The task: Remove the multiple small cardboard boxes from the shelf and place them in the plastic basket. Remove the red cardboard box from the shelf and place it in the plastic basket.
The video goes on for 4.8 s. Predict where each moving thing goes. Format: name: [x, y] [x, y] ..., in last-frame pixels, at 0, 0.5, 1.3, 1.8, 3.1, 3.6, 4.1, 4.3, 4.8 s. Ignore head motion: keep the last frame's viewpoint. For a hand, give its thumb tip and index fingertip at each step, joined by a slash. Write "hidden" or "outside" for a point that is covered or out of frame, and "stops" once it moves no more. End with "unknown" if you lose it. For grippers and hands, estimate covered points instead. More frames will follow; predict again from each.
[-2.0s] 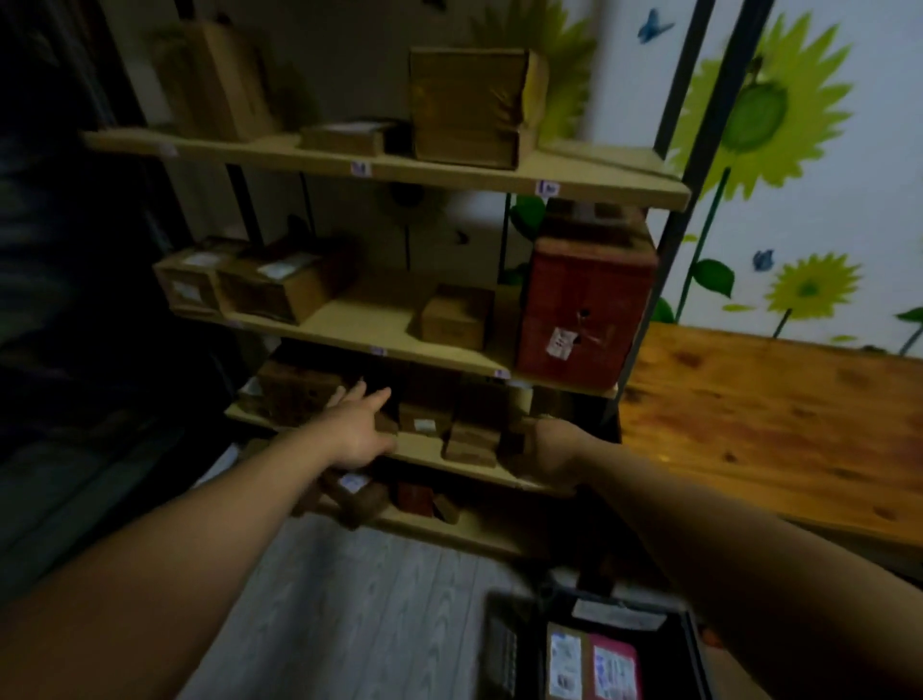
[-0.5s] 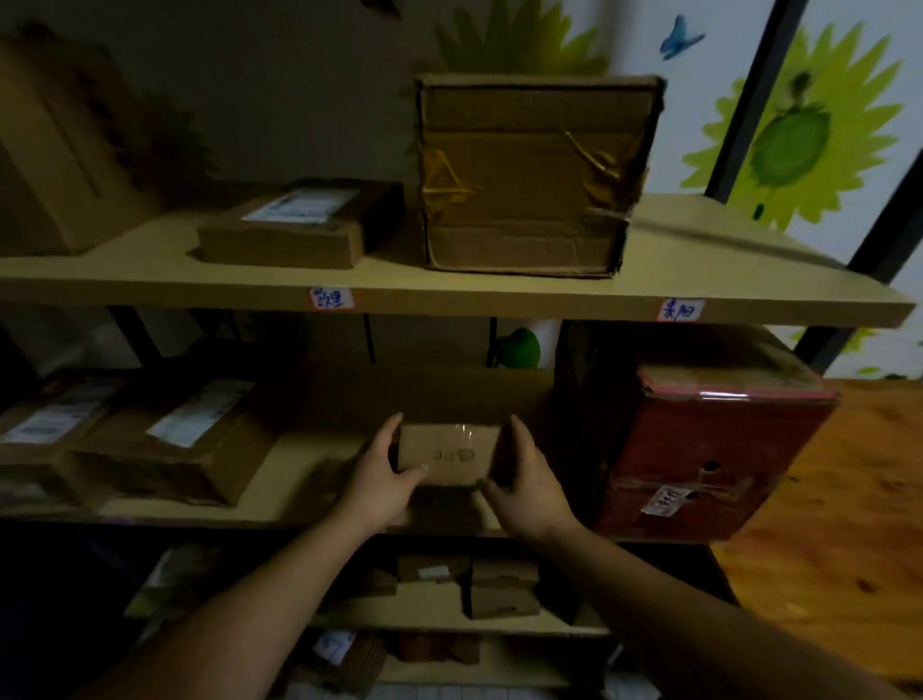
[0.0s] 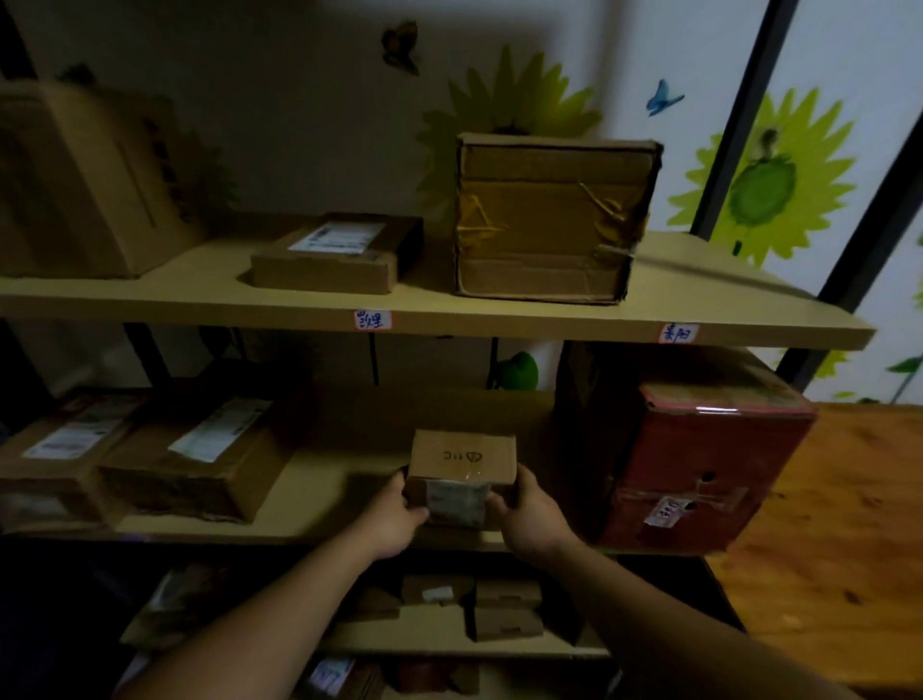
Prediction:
small taped cardboard box: [461, 476] [456, 459] [495, 477] outside outside outside outside outside outside
left hand: [426, 508]/[417, 472] [430, 476]/[396, 432] [405, 525]/[393, 465] outside/[663, 680] outside outside outside outside outside
right hand: [488, 490]/[507, 455] [492, 468]/[489, 434] [559, 537]/[560, 449] outside outside outside outside outside outside

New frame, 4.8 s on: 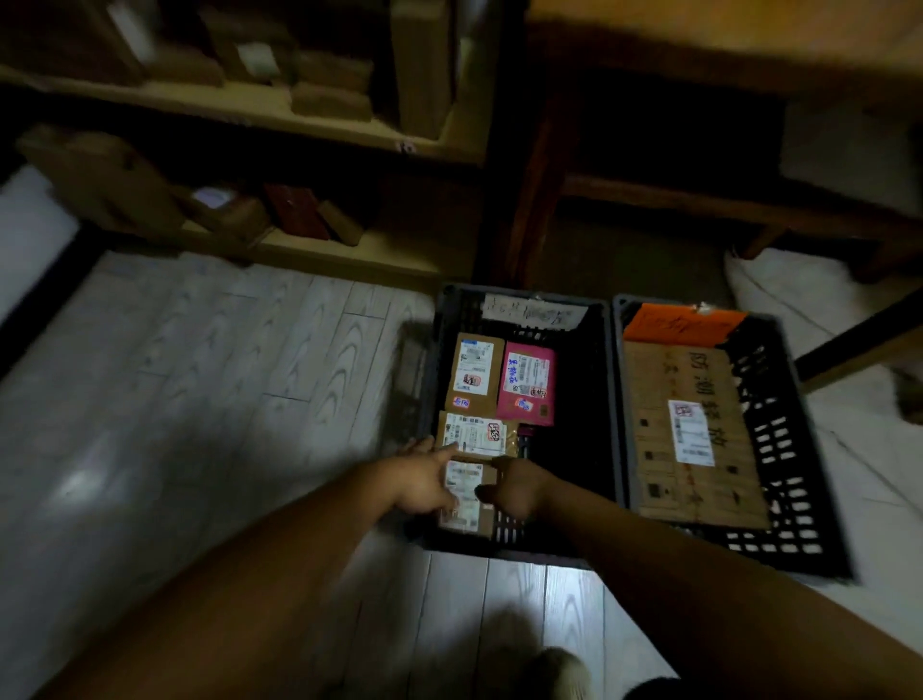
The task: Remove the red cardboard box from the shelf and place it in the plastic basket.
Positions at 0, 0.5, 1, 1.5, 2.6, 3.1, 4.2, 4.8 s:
left hand: [460, 500]/[460, 433] outside outside outside outside unknown
right hand: [477, 490]/[488, 479] [175, 244]/[241, 215] outside outside outside outside unknown

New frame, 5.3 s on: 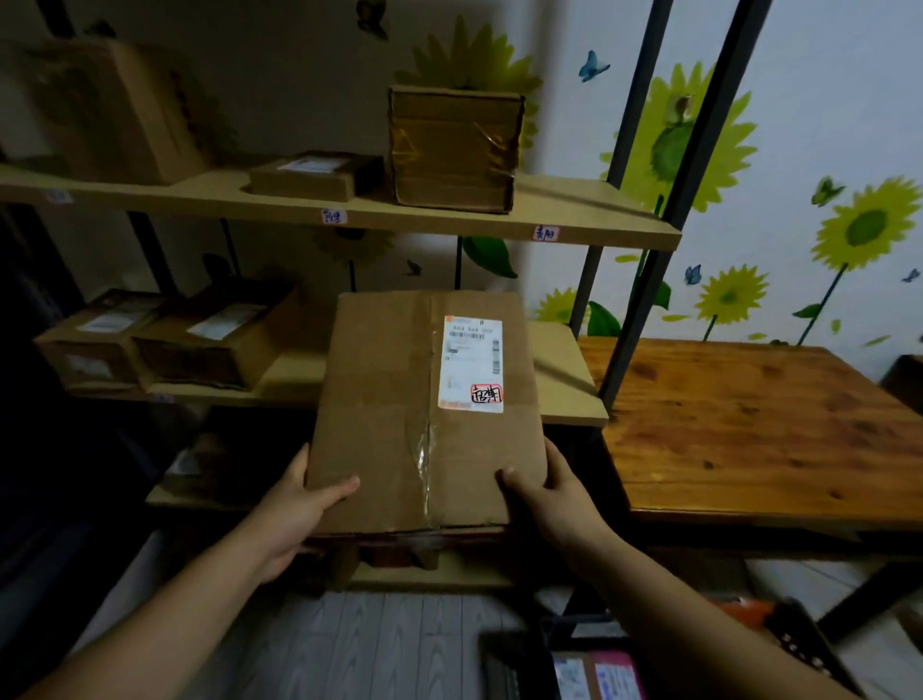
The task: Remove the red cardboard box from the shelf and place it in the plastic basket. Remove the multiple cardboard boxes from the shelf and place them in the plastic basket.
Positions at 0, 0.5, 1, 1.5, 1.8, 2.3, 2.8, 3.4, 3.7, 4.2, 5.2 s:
large red and brown cardboard box: [428, 416] [431, 412] [457, 409] [552, 448] [713, 574] outside outside outside outside outside [764, 652]
left hand: [366, 474]/[334, 434] [353, 522]/[306, 448] [388, 583]/[313, 480] [476, 699]/[395, 547] outside/[589, 649] outside outside outside outside outside outside
right hand: [498, 467]/[532, 429] [516, 524]/[551, 459] [592, 583]/[618, 486] outside/[763, 601] outside outside outside outside outside outside outside

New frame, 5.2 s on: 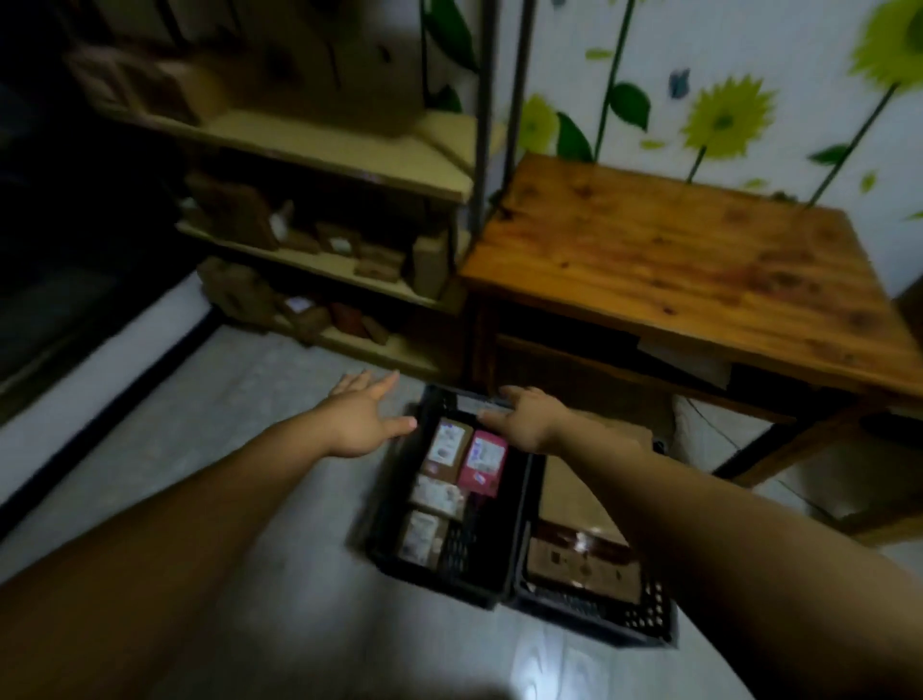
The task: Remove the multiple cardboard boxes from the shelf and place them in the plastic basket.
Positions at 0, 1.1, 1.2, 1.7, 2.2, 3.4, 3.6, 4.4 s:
flat cardboard box with blue-topped label: [430, 261] [430, 261] [430, 261] [430, 261] [439, 241] [406, 233] [397, 245] [352, 241]
left hand: [416, 416]/[390, 363] [153, 159]/[150, 128] [164, 156]/[168, 128] [294, 170]/[311, 154] [416, 243]/[427, 233] [383, 248]/[381, 218] [370, 263]/[367, 227] [313, 250]/[321, 218]
right hand: [474, 411]/[502, 388] [279, 189]/[295, 198] [283, 196]/[299, 202] [359, 213]/[371, 216] [413, 265]/[436, 242] [408, 260]/[423, 259] [399, 279]/[410, 273] [340, 266]/[383, 245]

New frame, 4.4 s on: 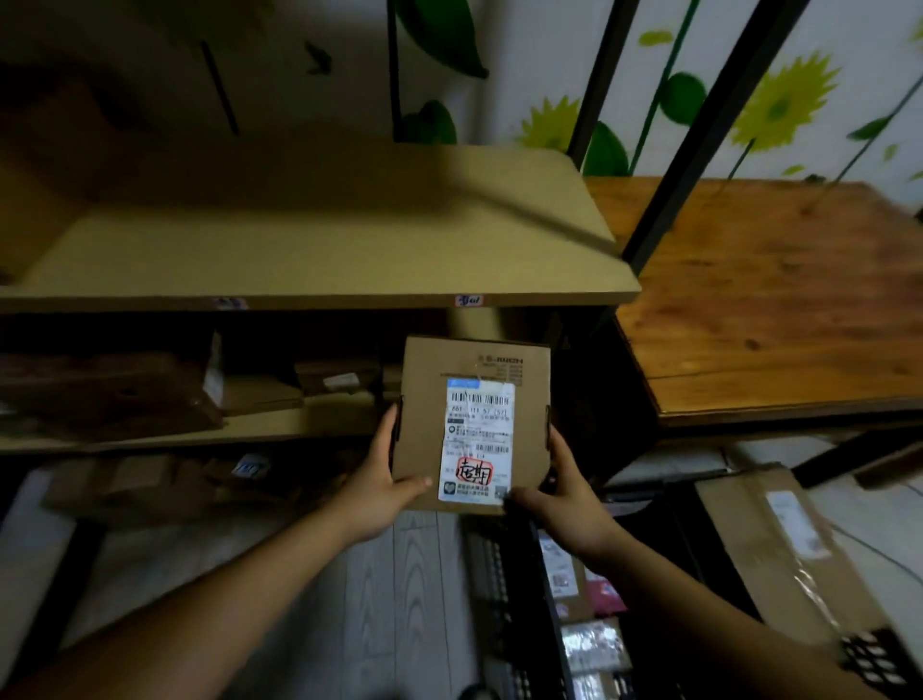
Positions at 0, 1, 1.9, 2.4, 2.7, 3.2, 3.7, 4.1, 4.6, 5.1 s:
flat cardboard box with blue-topped label: [473, 424] outside [753, 586] [646, 567] [621, 553] stops
left hand: [431, 481]/[395, 400] outside [743, 697]/[697, 584] [639, 627]/[618, 578] [611, 606]/[597, 567] [605, 605]/[597, 566] [625, 613]/[589, 562] [574, 686]/[515, 585] [393, 501]/[354, 424] [397, 390]/[381, 358]
right hand: [501, 495]/[538, 417] outside [828, 676]/[806, 579] [681, 605]/[677, 566] [648, 590]/[644, 561] [635, 595]/[635, 560] [669, 601]/[665, 557] [681, 639]/[666, 574] [521, 470]/[525, 423] [439, 393]/[445, 370]

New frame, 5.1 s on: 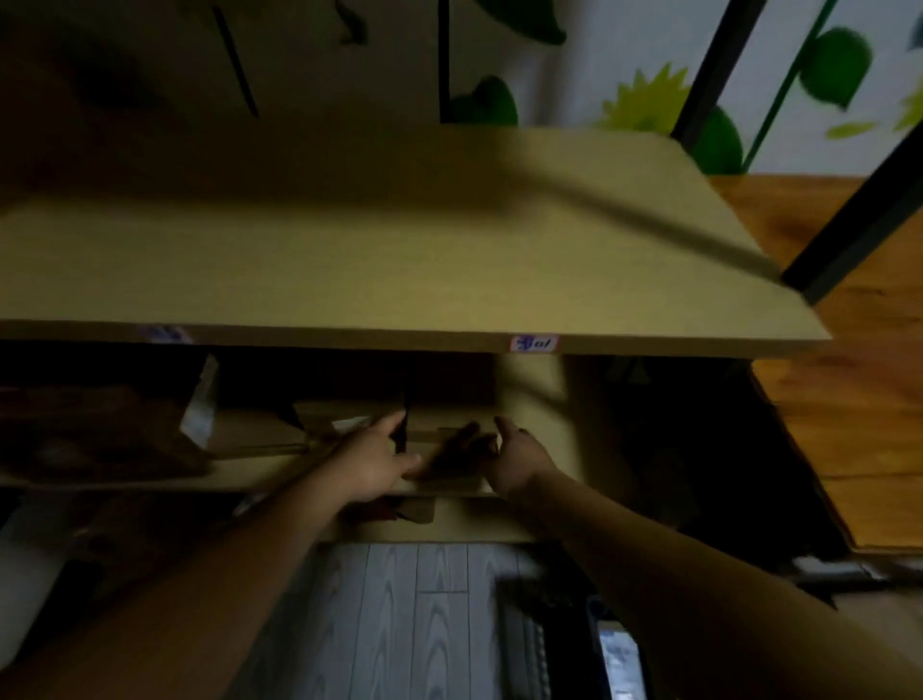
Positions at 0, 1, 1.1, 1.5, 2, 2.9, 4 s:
flat cardboard box with white label and small sticker: [447, 437] [451, 405] [451, 415] [468, 407] [451, 484] [416, 459] [435, 569]
left hand: [421, 452]/[404, 403] [406, 434]/[404, 389] [404, 444]/[404, 400] [408, 426]/[399, 383] [397, 509]/[382, 439] [348, 488]/[339, 466] [367, 674]/[357, 584]
right hand: [478, 456]/[488, 421] [484, 443]/[495, 397] [481, 456]/[496, 406] [482, 436]/[536, 374] [489, 480]/[518, 433] [449, 521]/[475, 486] [471, 683]/[490, 609]

